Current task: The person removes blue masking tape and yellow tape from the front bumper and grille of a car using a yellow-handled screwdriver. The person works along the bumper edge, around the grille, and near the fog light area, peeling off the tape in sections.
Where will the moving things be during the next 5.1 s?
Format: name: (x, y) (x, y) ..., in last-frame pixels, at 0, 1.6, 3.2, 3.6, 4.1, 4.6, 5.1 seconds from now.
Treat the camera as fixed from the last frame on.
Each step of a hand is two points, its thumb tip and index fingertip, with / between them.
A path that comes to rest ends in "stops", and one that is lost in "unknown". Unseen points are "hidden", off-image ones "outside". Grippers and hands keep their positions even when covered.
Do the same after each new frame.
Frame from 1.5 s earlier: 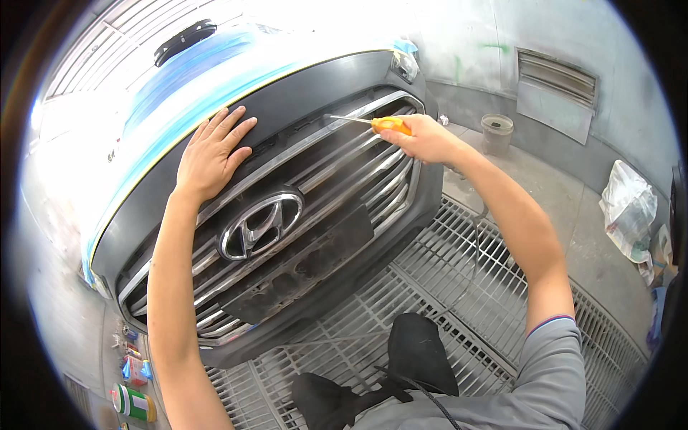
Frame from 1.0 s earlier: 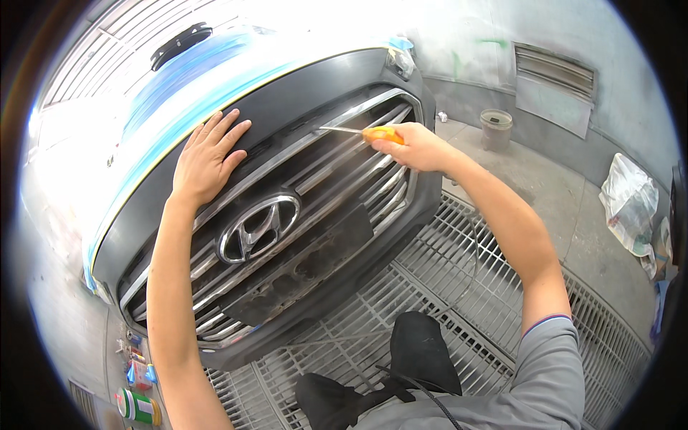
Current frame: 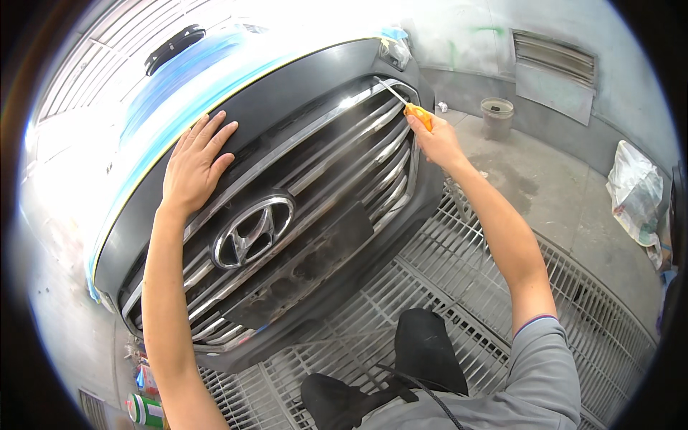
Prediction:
yellow-handled air blow gun: (416, 113) (340, 158) (366, 145) (355, 150) (343, 159) (308, 180) (274, 196)
left hand: (233, 153)/(232, 122) (231, 152)/(231, 121) (152, 221)/(137, 200) (151, 221)/(136, 201) (146, 220)/(137, 201) (158, 225)/(139, 202) (155, 226)/(140, 203)
right hand: (407, 114)/(408, 116) (334, 169)/(331, 161) (360, 155)/(357, 152) (347, 162)/(345, 157) (337, 174)/(338, 162) (304, 196)/(303, 180) (269, 216)/(268, 198)

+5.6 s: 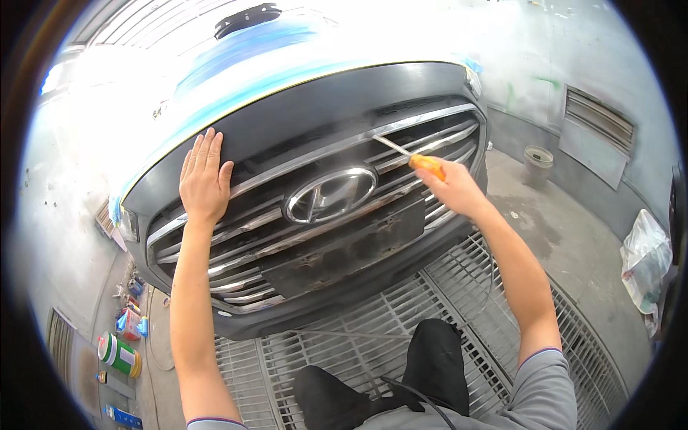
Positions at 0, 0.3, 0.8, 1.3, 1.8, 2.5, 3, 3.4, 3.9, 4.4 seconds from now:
yellow-handled air blow gun: (421, 163) (425, 152) (417, 159) (410, 155) (399, 159) (379, 164) (379, 165) (370, 168) (359, 174) (344, 178)
right hand: (416, 173)/(415, 161) (421, 157)/(419, 153) (411, 164)/(410, 159) (404, 161)/(403, 160) (393, 165)/(393, 162) (372, 173)/(373, 163) (371, 176)/(371, 164) (363, 181)/(362, 169) (352, 182)/(352, 170) (338, 189)/(340, 177)

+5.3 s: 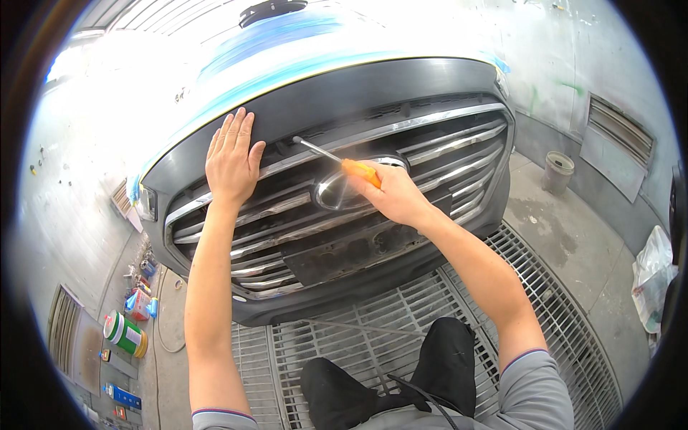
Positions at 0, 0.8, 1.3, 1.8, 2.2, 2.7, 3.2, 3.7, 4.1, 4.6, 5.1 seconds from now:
yellow-handled air blow gun: (356, 169) (364, 174) (397, 168) (446, 156) (429, 158) (409, 163) (389, 166) (372, 170) (357, 173) (338, 178) (444, 156)
right hand: (347, 182)/(347, 170) (359, 185)/(359, 170) (390, 177)/(392, 166) (438, 160)/(432, 159) (424, 159)/(416, 162) (403, 164)/(394, 166) (383, 169)/(376, 169) (365, 174)/(360, 174) (349, 179)/(346, 180) (331, 187)/(331, 179) (435, 158)/(430, 161)

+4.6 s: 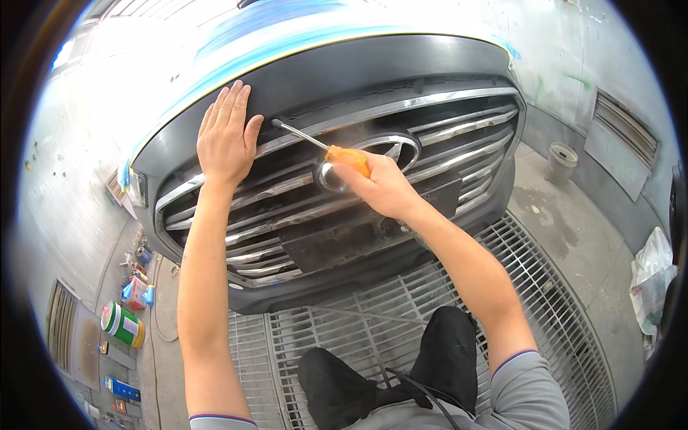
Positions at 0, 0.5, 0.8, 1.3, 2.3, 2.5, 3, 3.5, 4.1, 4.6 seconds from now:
yellow-handled air blow gun: (343, 157) (457, 137) (461, 134) (439, 136) (354, 150) (353, 152) (508, 128) (534, 124) (523, 119) (515, 120)
right hand: (335, 167)/(335, 159) (448, 139)/(442, 142) (454, 134)/(449, 139) (431, 138)/(428, 140) (344, 161)/(344, 148) (353, 162)/(353, 147) (500, 128)/(499, 135) (527, 121)/(528, 130) (518, 117)/(518, 124) (508, 120)/(507, 124)

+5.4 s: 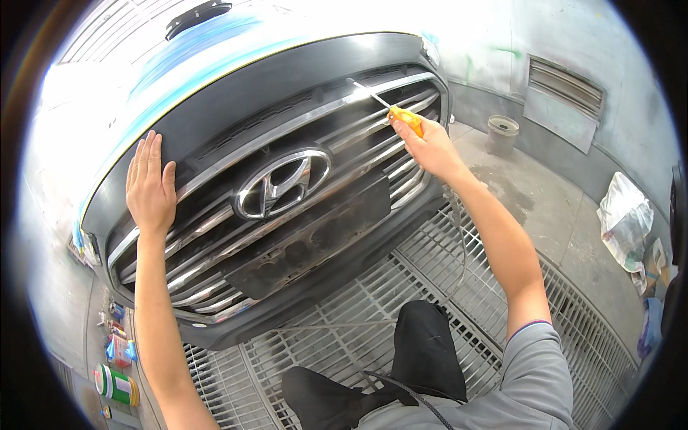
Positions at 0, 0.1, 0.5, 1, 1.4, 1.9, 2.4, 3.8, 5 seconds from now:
yellow-handled air blow gun: (402, 117) (396, 119) (380, 124) (354, 133) (331, 141) (306, 154) (282, 163) (286, 168) (276, 145)
left hand: (169, 160)/(156, 134) (169, 160)/(155, 135) (169, 159)/(156, 134) (171, 159)/(157, 134) (173, 158)/(158, 134) (175, 157)/(159, 133) (175, 157)/(160, 133) (125, 223)/(112, 191) (121, 224)/(109, 196)
right hand: (392, 121)/(392, 125) (387, 124)/(387, 124) (370, 130)/(371, 128) (346, 140)/(345, 137) (322, 154)/(322, 143) (297, 167)/(297, 155) (274, 176)/(275, 165) (277, 181)/(283, 172) (257, 166)/(291, 171)

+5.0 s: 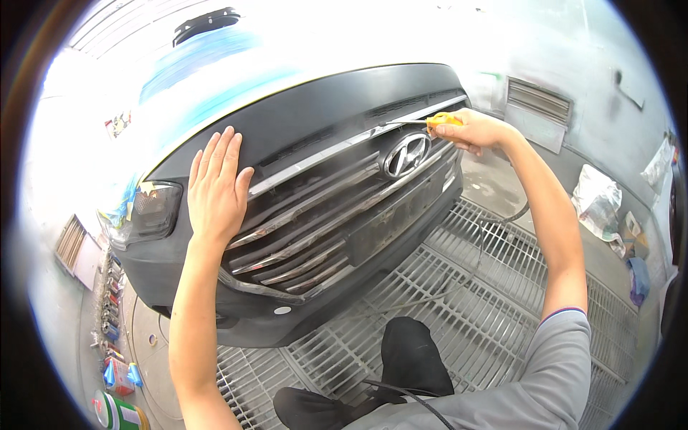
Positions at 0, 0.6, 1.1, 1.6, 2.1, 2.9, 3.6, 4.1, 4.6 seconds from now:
yellow-handled air blow gun: (440, 120) (407, 140) (436, 129) (418, 139) (410, 143) (390, 158) (363, 170) (352, 169) (413, 152)
right hand: (433, 130)/(437, 140) (404, 153)/(403, 158) (429, 138)/(427, 143) (414, 150)/(411, 150) (405, 152)/(403, 153) (385, 169)/(378, 158) (360, 178)/(354, 169) (348, 185)/(341, 176) (408, 160)/(404, 159)

